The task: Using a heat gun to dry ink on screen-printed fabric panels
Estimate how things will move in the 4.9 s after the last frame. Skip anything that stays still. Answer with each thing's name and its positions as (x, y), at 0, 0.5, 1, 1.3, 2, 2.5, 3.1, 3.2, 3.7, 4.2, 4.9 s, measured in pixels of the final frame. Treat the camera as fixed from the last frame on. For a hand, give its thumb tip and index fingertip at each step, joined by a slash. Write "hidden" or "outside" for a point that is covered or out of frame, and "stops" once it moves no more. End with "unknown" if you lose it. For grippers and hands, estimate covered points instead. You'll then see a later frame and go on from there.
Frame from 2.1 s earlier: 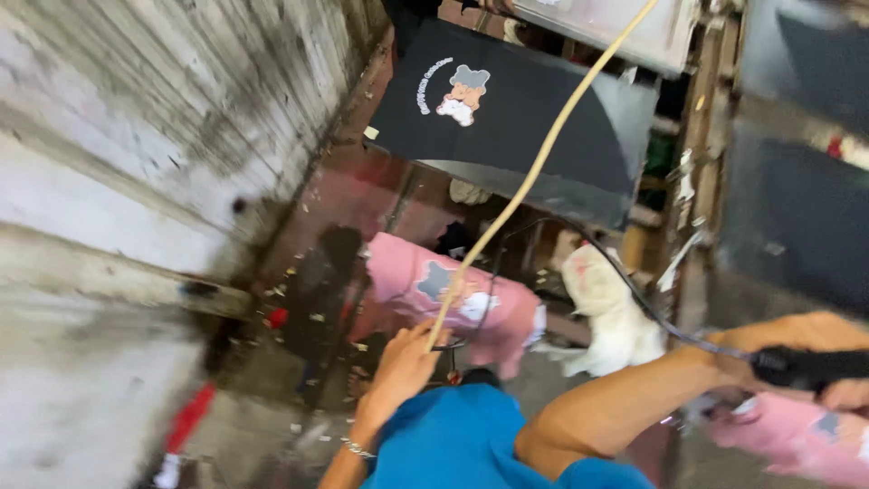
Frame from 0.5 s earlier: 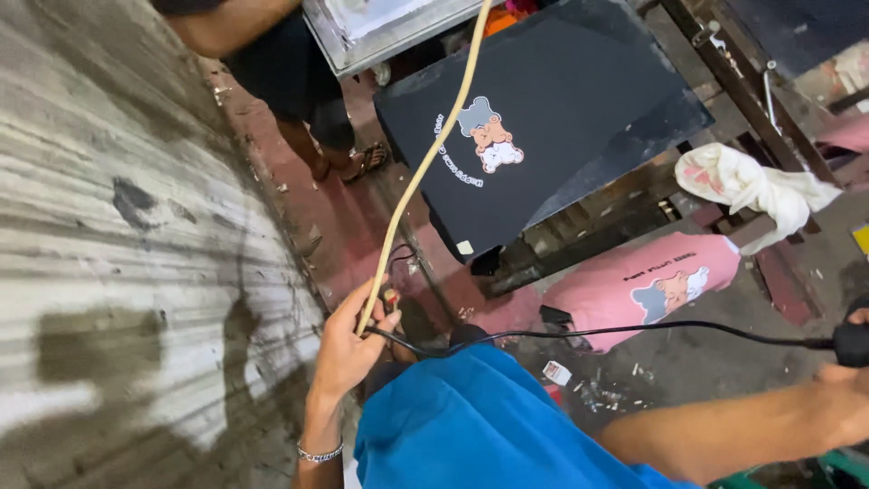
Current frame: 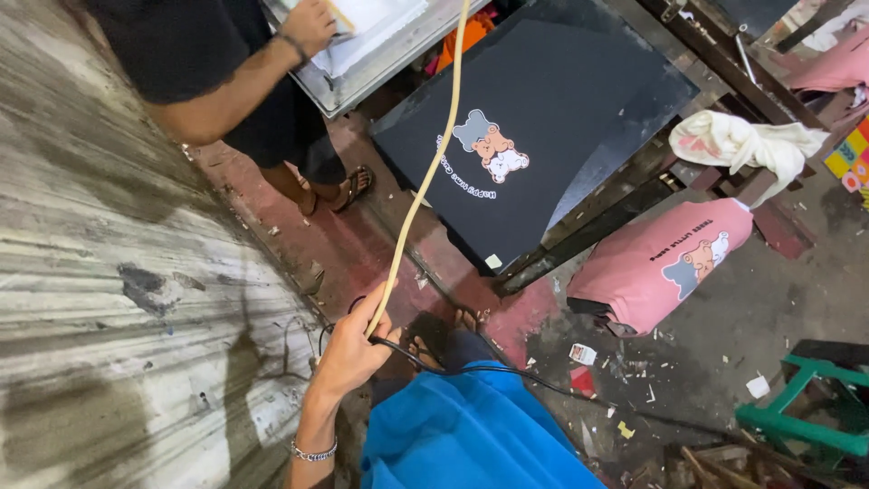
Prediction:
black heat gun: hidden (741, 289) (573, 108) (556, 104) (548, 105) (547, 111) (547, 108) (542, 109) (535, 102) (515, 112) (515, 126)
pale yellow extension cord: (434, 166) (416, 142) (385, 85) (395, 71) (400, 53) (376, 25) outside (359, 2) (359, 12) (368, 21) (360, 23)
left hand: (398, 335)/(397, 282) (377, 291)/(376, 234) (363, 204)/(357, 156) (368, 182)/(368, 129) (369, 143)/(370, 102) (353, 113)/(351, 80) (344, 95)/(338, 59) (338, 105)/(339, 69) (343, 61)/(334, 97) (342, 54)/(362, 90) (335, 62)/(356, 94)

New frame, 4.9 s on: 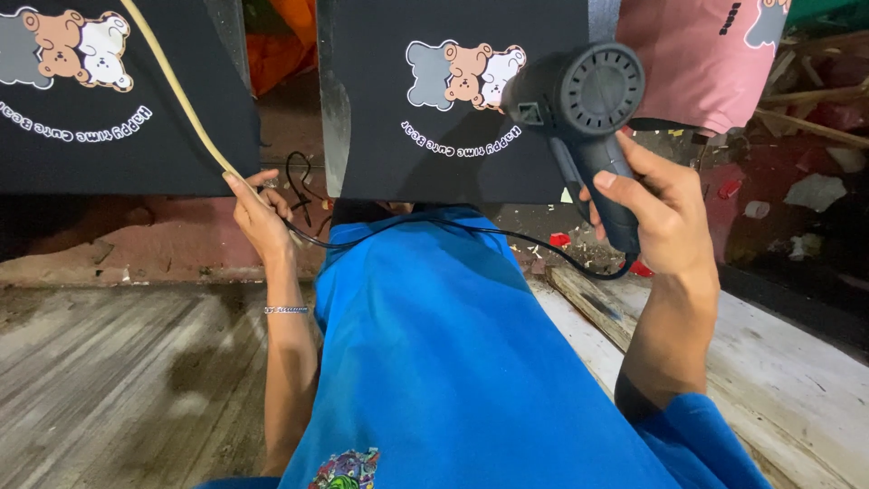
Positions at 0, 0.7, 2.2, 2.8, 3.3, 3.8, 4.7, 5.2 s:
black heat gun: (584, 122) (577, 133) (590, 138) (569, 57) (515, 47) (434, 49) (457, 45) (438, 121)
pale yellow extension cord: (181, 95) (185, 103) (187, 110) (172, 109) (97, 77) (117, 65) (102, 66) (112, 72)
left hand: (228, 180)/(279, 173) (230, 180)/(279, 176) (230, 185)/(279, 174) (207, 187)/(258, 181) (125, 167)/(192, 165) (126, 156)/(198, 166) stops
right hand: (599, 179)/(587, 135) (593, 186)/(583, 143) (608, 188)/(596, 147) (582, 117)/(574, 71) (525, 111)/(521, 72) (444, 118)/(445, 70) (458, 101)/(453, 96) (451, 178)/(450, 131)

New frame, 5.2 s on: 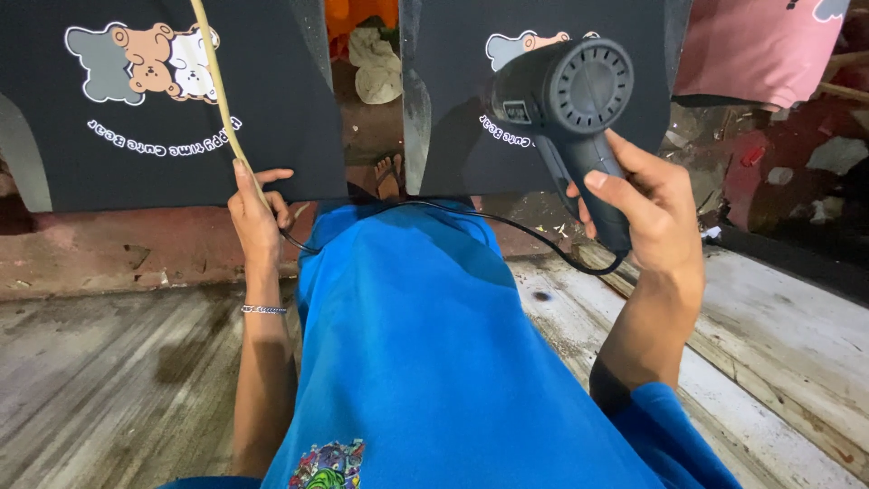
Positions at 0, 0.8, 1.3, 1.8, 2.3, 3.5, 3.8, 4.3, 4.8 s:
black heat gun: (573, 120) (590, 114) (618, 100) (631, 74) (629, 52) (599, 169) (569, 160) (594, 178) (613, 184)
pale yellow extension cord: (219, 87) (215, 85) (213, 77) (211, 74) (208, 68) (215, 88) (214, 86) (220, 93) (219, 92)
right hand: (589, 175)/(582, 128) (597, 174)/(589, 127) (620, 158)/(607, 135) (632, 130)/(616, 114) (634, 95)/(617, 92) (609, 224)/(601, 179) (584, 217)/(579, 170) (603, 235)/(589, 203) (618, 240)/(608, 197)

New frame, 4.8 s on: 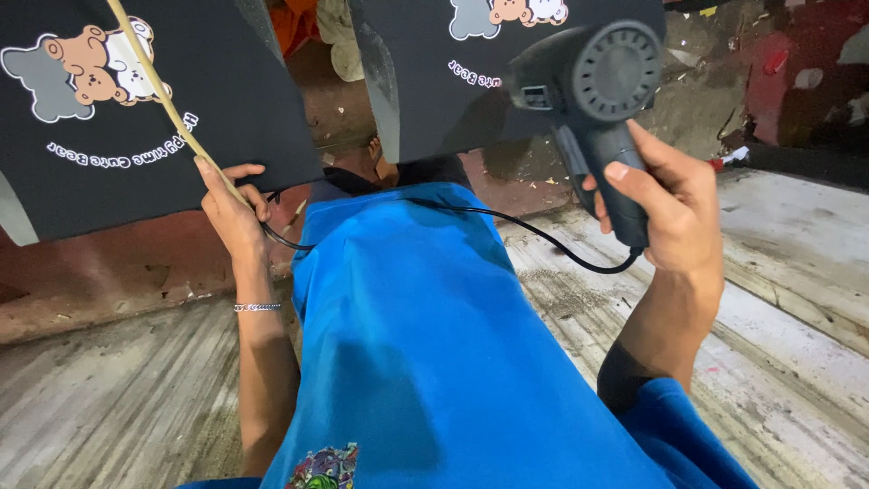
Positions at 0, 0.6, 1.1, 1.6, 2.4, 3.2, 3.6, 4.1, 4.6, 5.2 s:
black heat gun: (595, 106) (639, 99) (655, 91) (680, 82) (692, 91) (663, 84) (662, 22) outside outside outside
pale yellow extension cord: (157, 87) (140, 51) (130, 27) (129, 31) (133, 38) (137, 52) (133, 55) (131, 61) (134, 83) outside
left hand: (202, 165)/(268, 173) (206, 165)/(270, 171) (207, 164)/(269, 170) (205, 163)/(269, 170) (206, 163)/(269, 171) (202, 164)/(267, 173) (200, 163)/(267, 172) (199, 164)/(265, 174) (195, 164)/(262, 176) (48, 256)/(110, 251)
right hand: (608, 169)/(594, 123) (644, 155)/(640, 99) (663, 145)/(654, 95) (687, 129)/(669, 101) (696, 148)/(682, 110) (667, 152)/(664, 98) (674, 77)/(651, 47) (689, 35)/outside outside (584, 137)/(550, 49)

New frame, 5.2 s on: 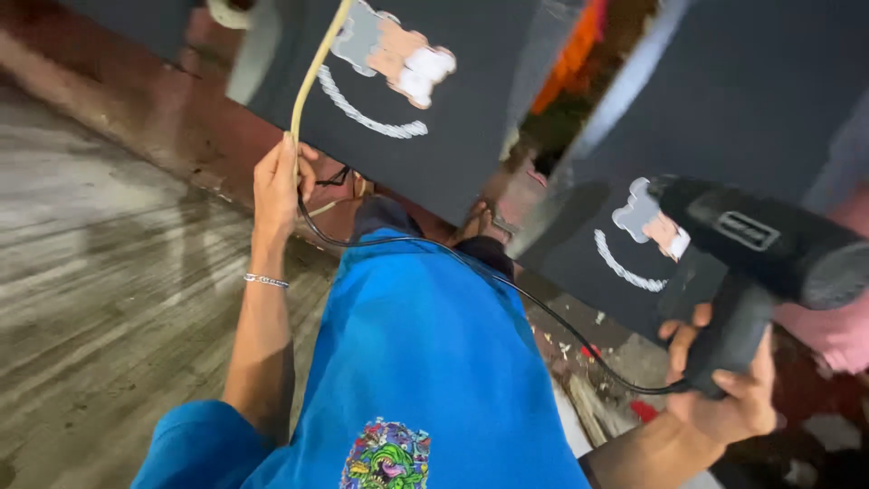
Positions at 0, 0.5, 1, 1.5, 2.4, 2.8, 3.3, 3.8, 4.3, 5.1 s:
black heat gun: (760, 265) outside outside outside outside outside outside outside (330, 16) outside
pale yellow extension cord: (314, 71) outside outside outside outside outside outside outside outside outside
left hand: (288, 136)/(315, 161) outside/(84, 31) outside outside outside outside outside outside outside outside
right hand: (725, 373)/(732, 304) (340, 109)/(366, 12) (293, 83)/outside (284, 52)/outside unknown

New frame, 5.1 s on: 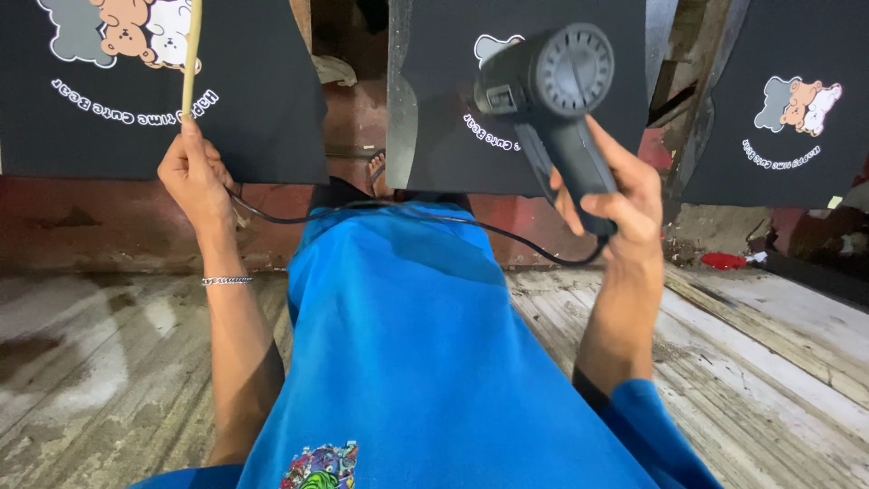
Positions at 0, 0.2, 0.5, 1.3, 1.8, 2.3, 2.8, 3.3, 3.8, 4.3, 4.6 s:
black heat gun: (554, 106) (605, 79) (642, 87) (687, 71) (690, 70) (723, 57) (689, 107) (669, 105) (695, 121) (689, 154) (656, 171)
pale yellow extension cord: (191, 62) (195, 58) (197, 49) (238, 29) (241, 34) (238, 34) (233, 44) (231, 57) (228, 64) (229, 69) (229, 88)
left hand: (185, 123)/(219, 158) (185, 122)/(217, 159) (187, 123)/(213, 165) (226, 125)/(255, 169) stops
right hand: (583, 208)/(579, 111) (608, 192)/(622, 101) (639, 193)/(651, 109) (675, 168)/(689, 83) (688, 168)/(695, 85) (709, 153)/(717, 71) (700, 201)/(703, 114) (678, 203)/(682, 119) (695, 219)/(702, 136) (695, 245)/(706, 164) (671, 259)/(681, 181)

